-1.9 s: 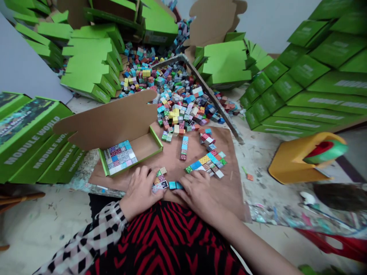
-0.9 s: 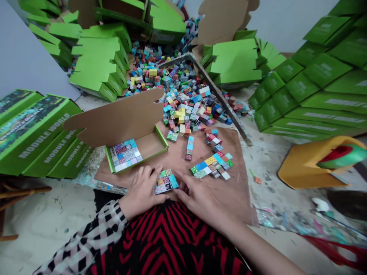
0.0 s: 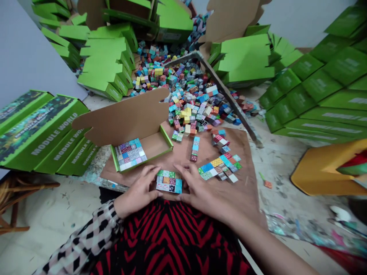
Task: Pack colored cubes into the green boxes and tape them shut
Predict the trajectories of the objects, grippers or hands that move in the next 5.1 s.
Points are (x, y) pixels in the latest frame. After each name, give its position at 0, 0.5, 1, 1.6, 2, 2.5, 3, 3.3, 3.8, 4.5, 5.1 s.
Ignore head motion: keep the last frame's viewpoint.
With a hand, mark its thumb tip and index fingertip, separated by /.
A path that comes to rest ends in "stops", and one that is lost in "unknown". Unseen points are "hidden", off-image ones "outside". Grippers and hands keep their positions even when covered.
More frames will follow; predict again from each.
small rectangular slab of patterned cubes: (168, 182) (167, 182) (166, 182) (149, 140) (147, 142) (146, 142) (146, 143) (149, 144) stops
left hand: (158, 192)/(163, 167) (160, 189)/(167, 169) (154, 186)/(158, 165) (152, 182)/(155, 178) (147, 181)/(151, 174) (143, 167)/(145, 162) (142, 167)/(145, 162) stops
right hand: (180, 194)/(171, 165) (174, 192)/(166, 170) (167, 191)/(170, 178) (149, 146)/(158, 137) (149, 146)/(156, 141) (146, 149)/(150, 142) (144, 150)/(150, 141) (158, 145)/(156, 133) (165, 142)/(157, 132) (206, 146)/(194, 141) (198, 152)/(189, 152)

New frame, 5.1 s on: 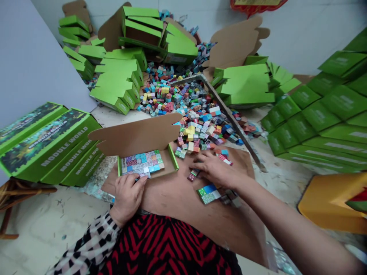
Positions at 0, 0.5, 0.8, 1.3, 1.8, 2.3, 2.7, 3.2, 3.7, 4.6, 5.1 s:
strip of blue and red cubes: (194, 173) (186, 178) (175, 180) (155, 172) (158, 170) (157, 169) (158, 169) (168, 167) (170, 168) (164, 171) (158, 172)
single light blue cube: hidden hidden hidden hidden hidden hidden hidden hidden (184, 159) (188, 167) hidden
left hand: (142, 182)/(147, 177) (144, 183)/(148, 178) (144, 184)/(148, 178) (142, 178)/(146, 174) (153, 173)/(156, 172) (153, 173)/(153, 177) (152, 173)/(153, 171) (167, 169)/(166, 168) (171, 167)/(168, 171) (157, 167)/(161, 164) (148, 181)/(148, 167)
right hand: (201, 171)/(191, 170) (192, 178)/(185, 176) (181, 181)/(173, 176) (170, 165)/(165, 169) (168, 166)/(163, 170) unknown

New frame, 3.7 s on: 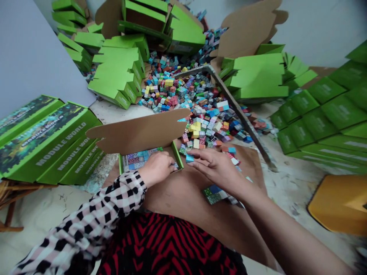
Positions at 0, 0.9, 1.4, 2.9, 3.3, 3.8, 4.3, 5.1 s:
strip of blue and red cubes: (174, 167) (168, 170) (162, 171) hidden (172, 168) (173, 168) (166, 171) hidden
single light blue cube: (190, 158) (193, 165) hidden (195, 172) (194, 172) (194, 172) hidden hidden
left hand: (175, 166)/(172, 170) (160, 166)/(165, 163) (151, 180)/(151, 166) (175, 179)/(178, 168) (175, 163)/(174, 164) (174, 166)/(173, 167) (162, 179)/(161, 159) (159, 177)/(166, 169)
right hand: (192, 160)/(186, 152) (197, 168)/(191, 164) (176, 172)/(170, 164) (195, 172)/(192, 171) (194, 171)/(192, 173) (194, 171)/(192, 174) (177, 170)/(172, 164) (174, 174)/(171, 168)

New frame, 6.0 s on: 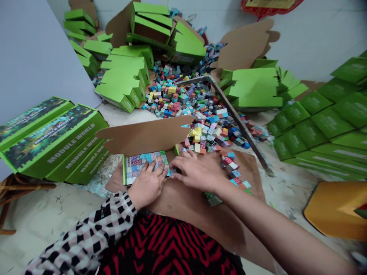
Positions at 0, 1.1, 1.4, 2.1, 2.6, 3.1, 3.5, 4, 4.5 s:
single light blue cube: hidden (198, 173) (198, 173) (183, 195) hidden hidden hidden hidden hidden
small cluster of green and white cubes: (187, 154) (187, 154) (187, 154) (187, 154) (190, 160) (193, 167) (190, 187) (182, 199) (183, 199)
left hand: (163, 179)/(168, 170) (165, 180)/(169, 170) (166, 181)/(169, 170) (178, 198)/(185, 191) (186, 202)/(190, 190) (177, 200)/(180, 193) (176, 200)/(185, 199) (176, 209)/(179, 191) (177, 204)/(183, 196)
right hand: (174, 175)/(174, 172) (190, 198)/(186, 194) (207, 176)/(204, 173) (188, 197)/(182, 197) (195, 160)/(180, 152) (198, 175)/(189, 168) (198, 190)/(185, 184) (194, 203)/(185, 198) (187, 206)/(184, 200)

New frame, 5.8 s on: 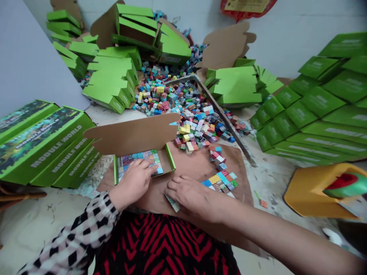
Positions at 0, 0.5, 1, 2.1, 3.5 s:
small cluster of green and white cubes: (173, 202) (163, 156) (161, 158) (159, 154) (159, 154)
short block of beige and dark red cubes: (191, 147) hidden hidden (189, 145) (169, 158)
left hand: (150, 171)/(158, 167) (159, 167)/(163, 162) (159, 167)/(160, 160) (158, 168)/(160, 160) (159, 172)/(162, 166)
right hand: (179, 205)/(169, 198) (167, 162)/(161, 151) (163, 155)/(160, 155) (189, 147)/(192, 145) (173, 167)/(166, 156)

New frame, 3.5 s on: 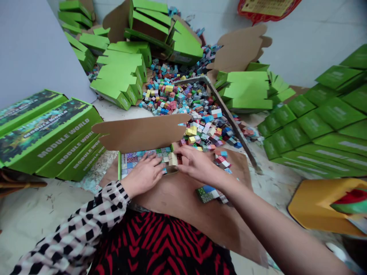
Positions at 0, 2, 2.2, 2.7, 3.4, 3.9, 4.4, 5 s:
short block of beige and dark red cubes: (175, 159) hidden (170, 165) (171, 167) (174, 164) stops
large irregular slab of multicolored cubes: (215, 192) (215, 192) (215, 192) (215, 192) (228, 191) (208, 192) (197, 197) (197, 197)
single blue-gray patterned cube: hidden hidden hidden hidden (228, 171) (216, 175) (206, 180) (205, 176)
left hand: (164, 171)/(166, 166) (163, 177)/(165, 171) (163, 177)/(165, 172) (156, 180)/(159, 172) (206, 208)/(210, 184) (186, 202)/(195, 186) (172, 203)/(181, 184) (175, 204)/(182, 185)

